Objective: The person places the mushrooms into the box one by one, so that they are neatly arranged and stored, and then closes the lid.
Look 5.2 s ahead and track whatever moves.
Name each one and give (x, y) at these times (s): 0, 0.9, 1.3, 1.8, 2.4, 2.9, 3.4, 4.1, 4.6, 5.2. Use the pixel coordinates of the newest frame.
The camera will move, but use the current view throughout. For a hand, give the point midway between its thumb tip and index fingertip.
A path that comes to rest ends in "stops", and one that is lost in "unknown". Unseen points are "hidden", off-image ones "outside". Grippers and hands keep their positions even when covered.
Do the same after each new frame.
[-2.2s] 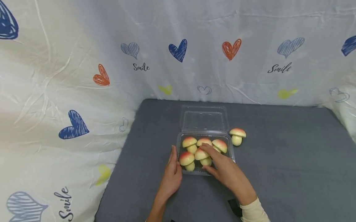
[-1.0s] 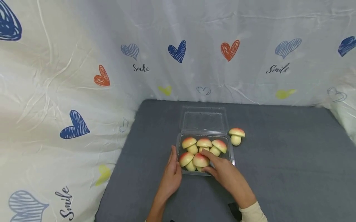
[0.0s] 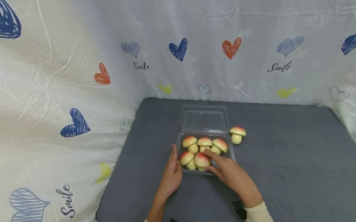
red-capped yellow toy mushroom: (238, 134) (238, 134) (236, 134) (236, 134) (242, 132) (236, 137) (224, 147) (220, 155) (219, 157) (218, 162)
right hand: (203, 162) (237, 132) (236, 135) (236, 134) (241, 133) (234, 139) (223, 149) (219, 158) (217, 160) (217, 163)

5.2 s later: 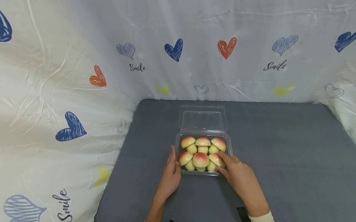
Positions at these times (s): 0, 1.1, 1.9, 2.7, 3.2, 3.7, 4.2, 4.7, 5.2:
clear plastic clamshell box: (204, 144) (204, 144) (204, 140) (204, 142) (204, 143) (204, 149) (203, 151) stops
left hand: (174, 155) (168, 124) (177, 120) (173, 112) (169, 115) (169, 128) (169, 143) (169, 152) (173, 158)
right hand: (216, 162) (233, 126) (226, 124) (235, 112) (240, 115) (242, 134) (238, 155) (234, 160) (232, 164)

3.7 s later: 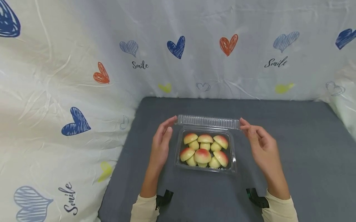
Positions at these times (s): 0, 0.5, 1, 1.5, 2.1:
left hand: (172, 124) (172, 139) (172, 148) (175, 155) (177, 165)
right hand: (244, 130) (240, 150) (236, 155) (234, 160) (232, 169)

